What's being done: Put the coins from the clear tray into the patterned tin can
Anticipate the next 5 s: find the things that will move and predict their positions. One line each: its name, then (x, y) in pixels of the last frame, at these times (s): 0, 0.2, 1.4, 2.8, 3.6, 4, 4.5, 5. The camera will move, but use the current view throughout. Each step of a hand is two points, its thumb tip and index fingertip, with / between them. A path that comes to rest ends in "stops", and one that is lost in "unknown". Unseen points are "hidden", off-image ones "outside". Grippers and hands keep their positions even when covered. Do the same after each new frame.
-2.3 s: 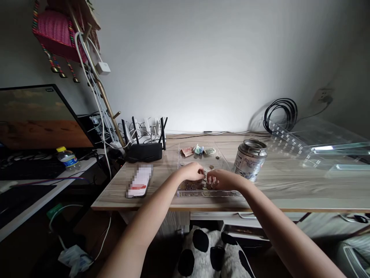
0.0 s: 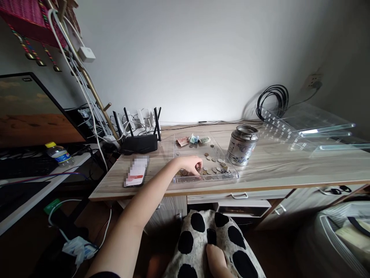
silver coin: hidden hidden (204, 156) (202, 153) (204, 153) (246, 127) stops
left hand: (200, 179)/(201, 171) (200, 177)/(200, 173) (206, 160)/(204, 158) (203, 153)/(203, 154) (205, 154)/(207, 155) (203, 167)/(202, 160) (202, 170)/(199, 163) (202, 169)/(199, 164)

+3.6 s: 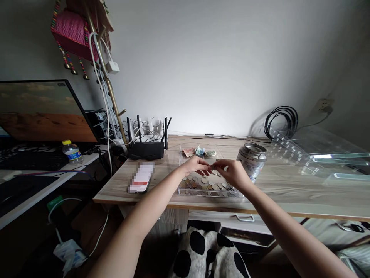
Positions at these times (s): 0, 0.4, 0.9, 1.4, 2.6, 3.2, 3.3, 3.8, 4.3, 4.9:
silver coin: (210, 167) (255, 146) (259, 147) (256, 147) hidden hidden hidden hidden hidden hidden
handful of coins: hidden hidden hidden hidden (202, 171) (195, 167) (198, 170) (197, 170) (194, 168) (195, 167)
left hand: (212, 168)/(213, 169) (208, 181)/(207, 174) (207, 184)/(204, 177) (207, 183)/(204, 177) (205, 174)/(204, 175) (203, 160)/(201, 167) (205, 163)/(202, 169) (206, 163)/(203, 170) (203, 158)/(200, 166) (203, 161)/(202, 167)
right hand: (218, 166)/(213, 166) (263, 148)/(258, 146) (262, 147)/(257, 147) (258, 148)/(254, 149) (224, 190)/(217, 188) (206, 175)/(204, 169) (216, 188)/(205, 179) (213, 189)/(210, 185) (205, 173)/(206, 170) (219, 189)/(213, 189)

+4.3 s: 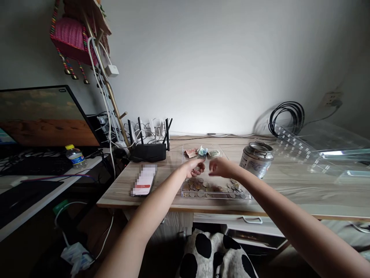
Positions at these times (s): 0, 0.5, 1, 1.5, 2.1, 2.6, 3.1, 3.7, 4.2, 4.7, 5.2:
handful of coins: (197, 169) (197, 168) (199, 169) (196, 165) (198, 167) (198, 170) (195, 165) (190, 159) (195, 164) (199, 168) (199, 169)
silver coin: hidden hidden hidden hidden hidden hidden hidden hidden hidden (202, 163) (256, 144)
left hand: (205, 159)/(203, 168) (206, 162)/(205, 168) (206, 160)/(205, 169) (200, 156)/(201, 161) (204, 161)/(204, 166) (205, 159)/(205, 168) (192, 150)/(193, 155) (193, 151)/(192, 154) (199, 157)/(201, 161) (203, 158)/(207, 164) (205, 165)/(207, 166)
right hand: (209, 175)/(209, 171) (224, 191)/(217, 191) (205, 169)/(204, 170) (211, 191)/(202, 185) (212, 191)/(206, 192) (205, 177)/(205, 177) (194, 194)/(187, 175) (196, 194)/(193, 191) (200, 182)/(201, 182) (202, 163)/(202, 161) (261, 145)/(259, 144)

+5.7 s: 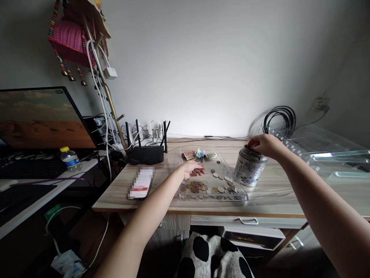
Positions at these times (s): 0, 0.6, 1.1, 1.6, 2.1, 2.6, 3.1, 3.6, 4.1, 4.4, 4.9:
silver coin: hidden hidden (199, 170) (225, 149) (252, 149) hidden hidden hidden hidden hidden hidden
silver coin: hidden hidden hidden hidden hidden (204, 165) (251, 149) (248, 147) hidden hidden hidden
right hand: (252, 147)/(249, 147) (252, 146)/(250, 144) (201, 170)/(202, 170) (229, 150)/(227, 149) (255, 150)/(252, 148) (206, 167)/(204, 167) (255, 149)/(252, 148) (252, 148)/(249, 147) (204, 171)/(205, 171) (207, 173)/(207, 172) (213, 168)/(211, 167)

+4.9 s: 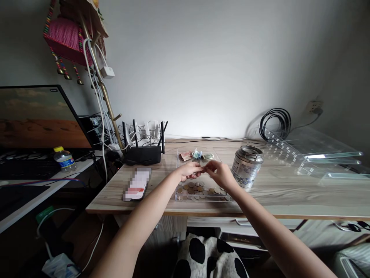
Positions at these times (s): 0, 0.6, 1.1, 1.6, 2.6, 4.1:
silver coin: (203, 168) (209, 166) (247, 149) (247, 150) hidden hidden
silver coin: hidden hidden hidden hidden (211, 166) (249, 151)
right hand: (210, 169)/(208, 168) (212, 167)/(210, 165) (253, 150)/(246, 150) (251, 149)/(247, 147) (211, 167)/(210, 168) (250, 152)/(248, 151)

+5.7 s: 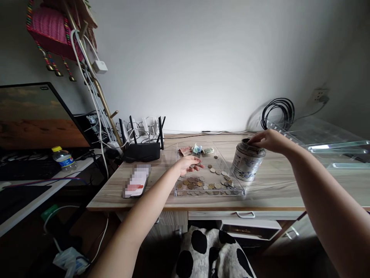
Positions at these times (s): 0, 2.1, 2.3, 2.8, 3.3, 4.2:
silver coin: hidden (202, 163) (226, 143) (251, 140) hidden hidden
silver coin: hidden hidden hidden hidden (214, 157) (251, 143)
left hand: (200, 162)/(201, 162) (203, 161)/(206, 160) (201, 158)/(204, 160) (200, 159)/(203, 161) (195, 151)/(203, 160) (196, 153)/(199, 155)
right hand: (250, 142)/(250, 141) (202, 165)/(201, 165) (228, 144)/(226, 142) (252, 142)/(251, 141) (218, 156)/(215, 154) (255, 143)/(251, 143)

